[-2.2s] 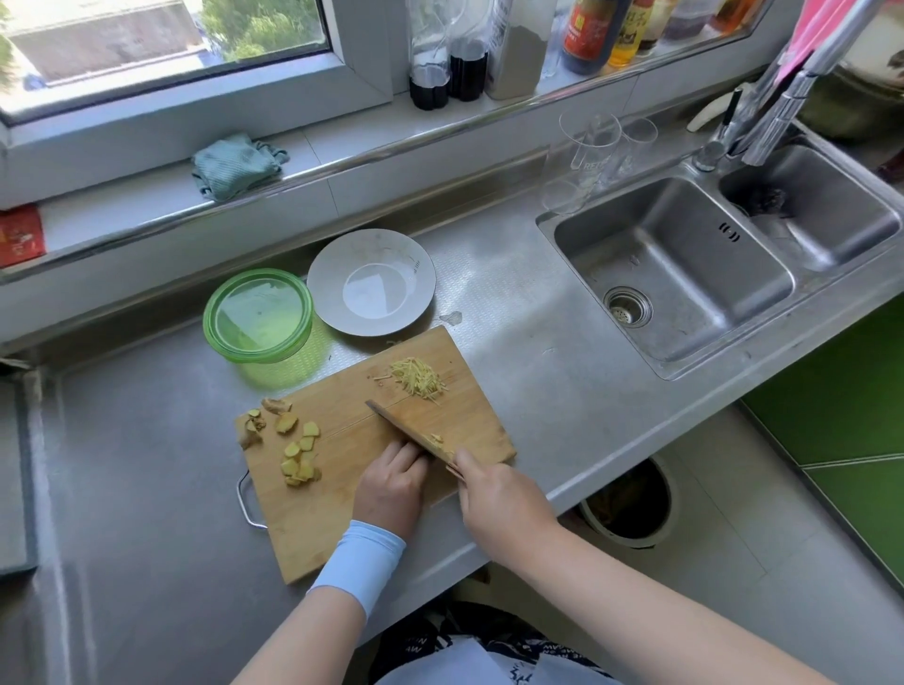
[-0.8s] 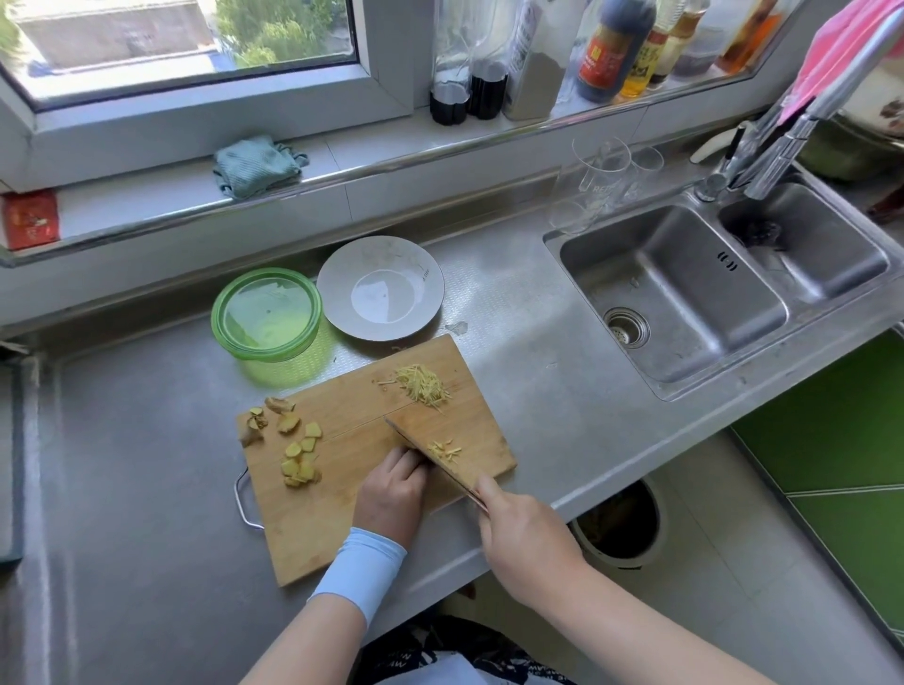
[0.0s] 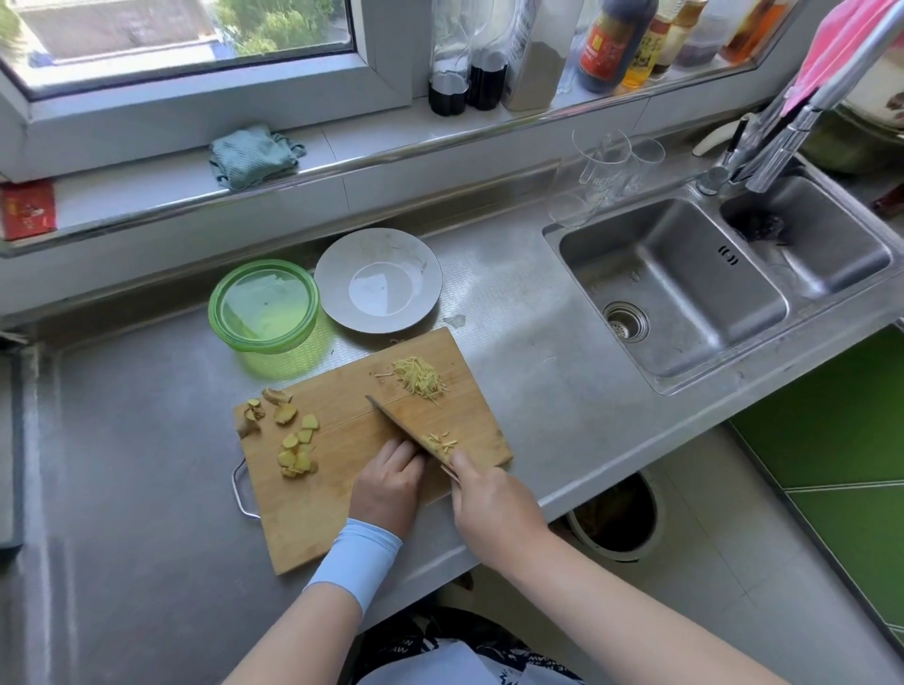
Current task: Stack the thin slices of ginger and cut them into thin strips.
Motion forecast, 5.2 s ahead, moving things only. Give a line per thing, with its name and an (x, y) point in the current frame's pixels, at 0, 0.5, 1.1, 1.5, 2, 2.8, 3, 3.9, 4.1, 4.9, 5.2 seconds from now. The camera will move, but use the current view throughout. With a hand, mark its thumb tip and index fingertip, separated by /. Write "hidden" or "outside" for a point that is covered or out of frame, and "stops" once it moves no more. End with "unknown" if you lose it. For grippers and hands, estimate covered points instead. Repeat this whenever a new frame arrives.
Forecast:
kitchen cleaver: (418, 439) (417, 438) (417, 438) (416, 438) (416, 437) (438, 460) (416, 438) (408, 426) (409, 425) (418, 443) (426, 450)
right hand: (454, 475)/(455, 468) (454, 475)/(453, 464) (454, 476)/(454, 467) (452, 472)/(454, 469) (451, 472)/(453, 465) (480, 500)/(485, 505) (451, 475)/(453, 470) (445, 460)/(444, 450) (445, 461)/(442, 448) (458, 480)/(458, 473) (467, 486)/(467, 484)

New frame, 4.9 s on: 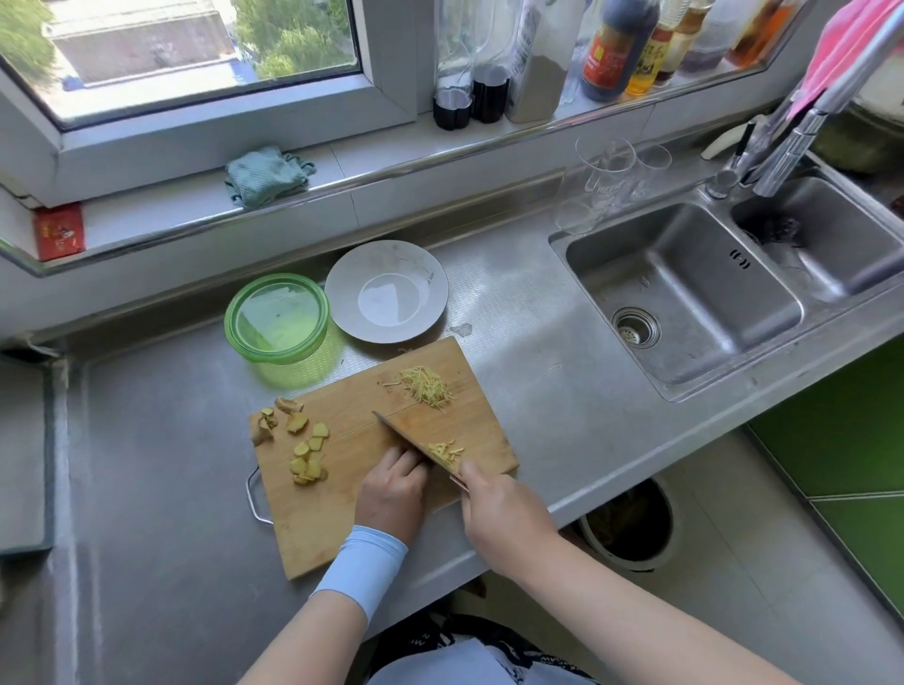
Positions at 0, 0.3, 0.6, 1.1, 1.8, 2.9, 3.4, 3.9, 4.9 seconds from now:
kitchen cleaver: (424, 451) (432, 457) (444, 469) (439, 466) (423, 450) (411, 438) (409, 439) (421, 451) (413, 444)
right hand: (463, 487)/(463, 481) (471, 494)/(472, 492) (486, 509)/(486, 508) (483, 505)/(486, 509) (460, 486)/(464, 484) (449, 472)/(451, 463) (446, 472)/(448, 463) (461, 486)/(463, 481) (450, 478)/(451, 465)

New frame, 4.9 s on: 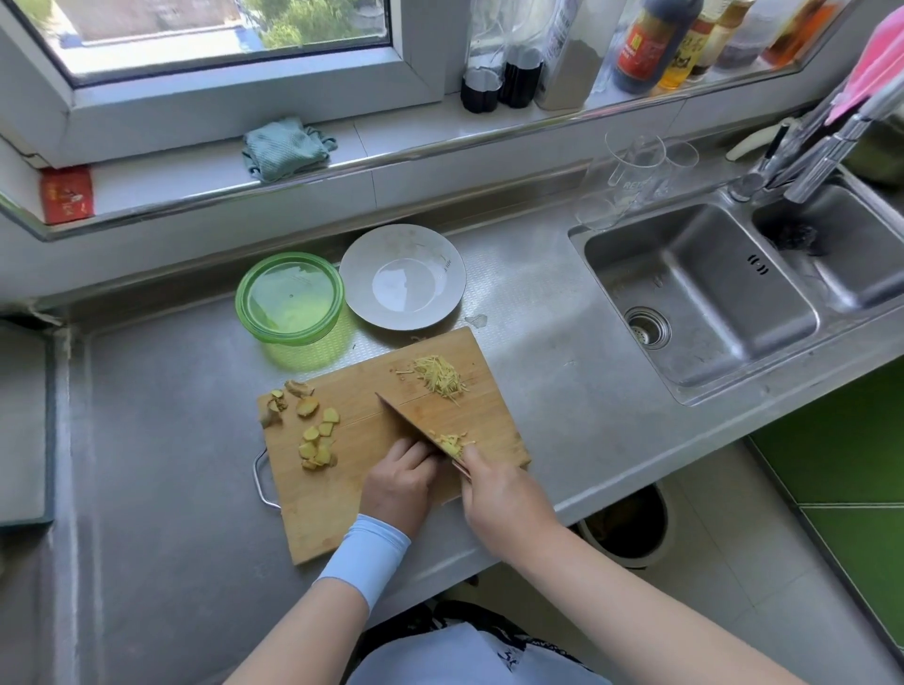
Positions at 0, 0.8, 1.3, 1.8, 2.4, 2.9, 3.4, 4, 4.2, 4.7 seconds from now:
kitchen cleaver: (428, 435) (455, 460) (425, 435) (429, 435) (431, 437) (425, 433) (444, 453) (426, 435) (440, 449) (436, 446)
right hand: (464, 472)/(465, 459) (494, 501)/(500, 506) (464, 472)/(464, 454) (464, 472)/(466, 462) (467, 476)/(470, 469) (461, 469)/(464, 461) (480, 492)/(479, 483) (460, 473)/(463, 465) (477, 489)/(479, 483) (473, 484)/(474, 475)

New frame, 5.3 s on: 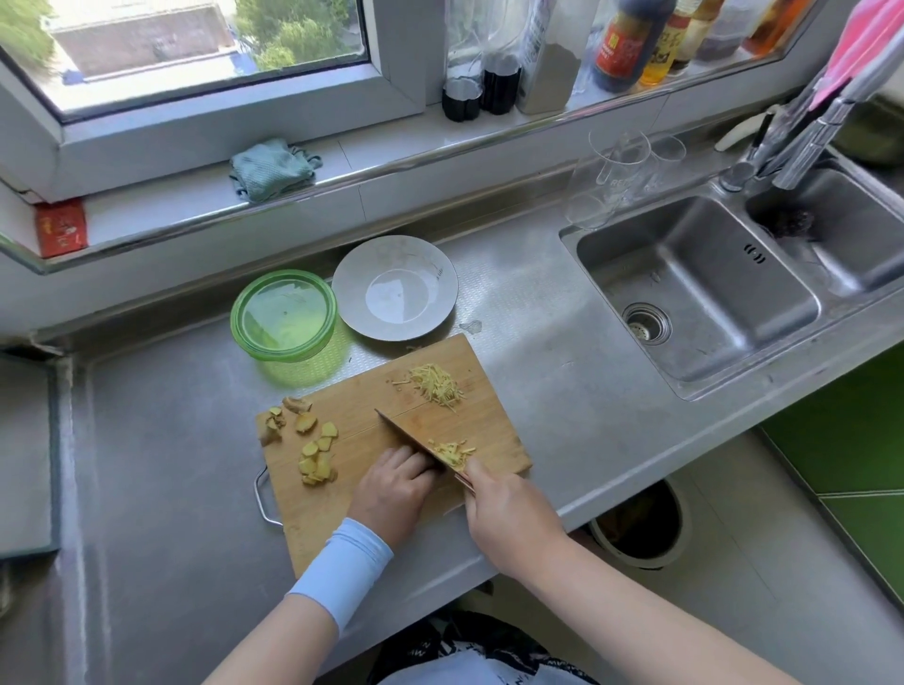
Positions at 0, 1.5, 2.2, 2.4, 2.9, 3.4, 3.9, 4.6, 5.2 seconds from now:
kitchen cleaver: (428, 449) (440, 464) (419, 447) (427, 456) (432, 459) (431, 459) (420, 449) (437, 470) (427, 461)
right hand: (468, 485)/(469, 478) (480, 502)/(477, 491) (457, 485)/(460, 476) (467, 491)/(466, 479) (472, 495)/(474, 489) (471, 494)/(477, 496) (459, 483)/(461, 478) (481, 508)/(475, 486) (467, 498)/(466, 489)

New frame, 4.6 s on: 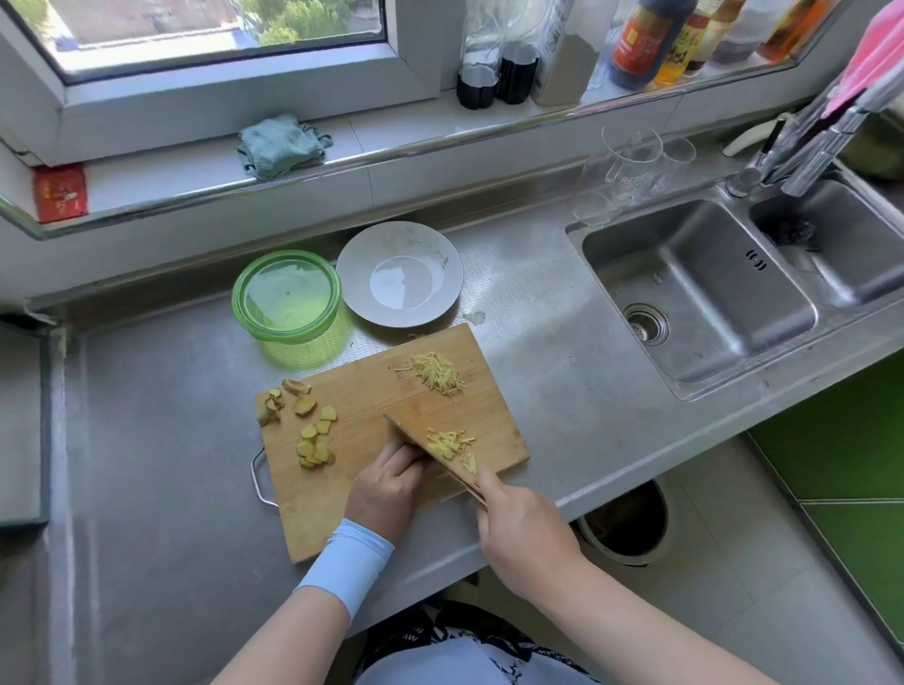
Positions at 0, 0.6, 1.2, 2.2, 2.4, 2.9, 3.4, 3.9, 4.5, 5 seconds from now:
kitchen cleaver: (438, 458) (428, 447) (417, 435) (414, 433) (428, 448) (428, 450) (411, 430) (434, 462) (435, 458) (430, 454)
right hand: (481, 496)/(475, 475) (467, 486)/(466, 478) (454, 474)/(458, 469) (452, 471)/(456, 466) (468, 488)/(466, 479) (469, 489)/(469, 485) (448, 468)/(452, 465) (477, 501)/(473, 482) (473, 497)/(468, 479) (468, 493)/(467, 484)

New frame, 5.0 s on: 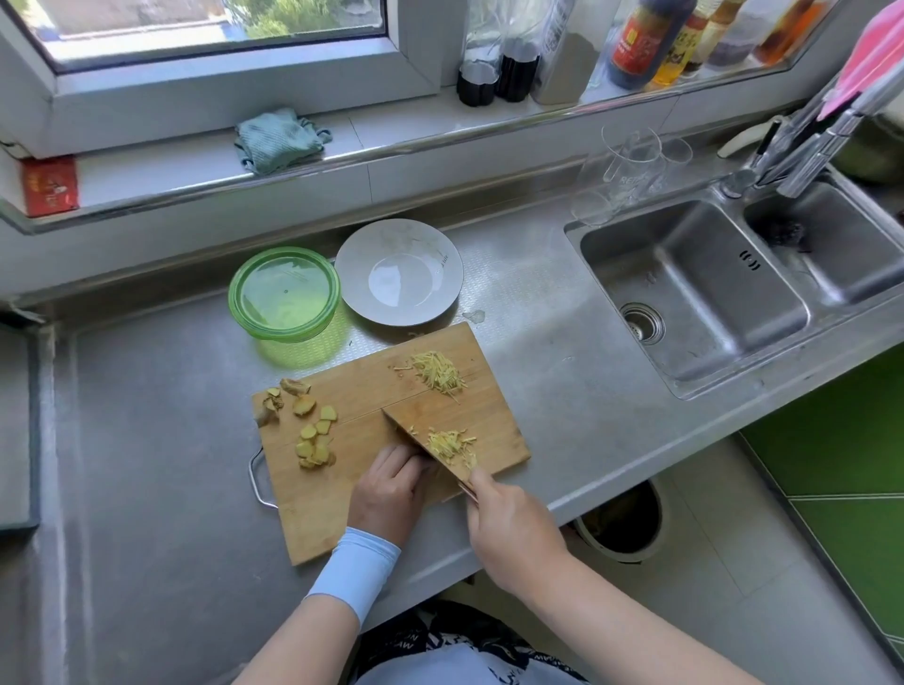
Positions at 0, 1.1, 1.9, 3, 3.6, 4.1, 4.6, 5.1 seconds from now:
kitchen cleaver: (432, 453) (419, 434) (434, 460) (413, 439) (414, 445) stops
right hand: (471, 492)/(469, 483) (455, 475)/(458, 470) (473, 497)/(473, 489) (450, 477)/(453, 467) (456, 483)/(457, 476) (450, 479)/(451, 465) (457, 484)/(456, 475) (456, 487)/(456, 467)

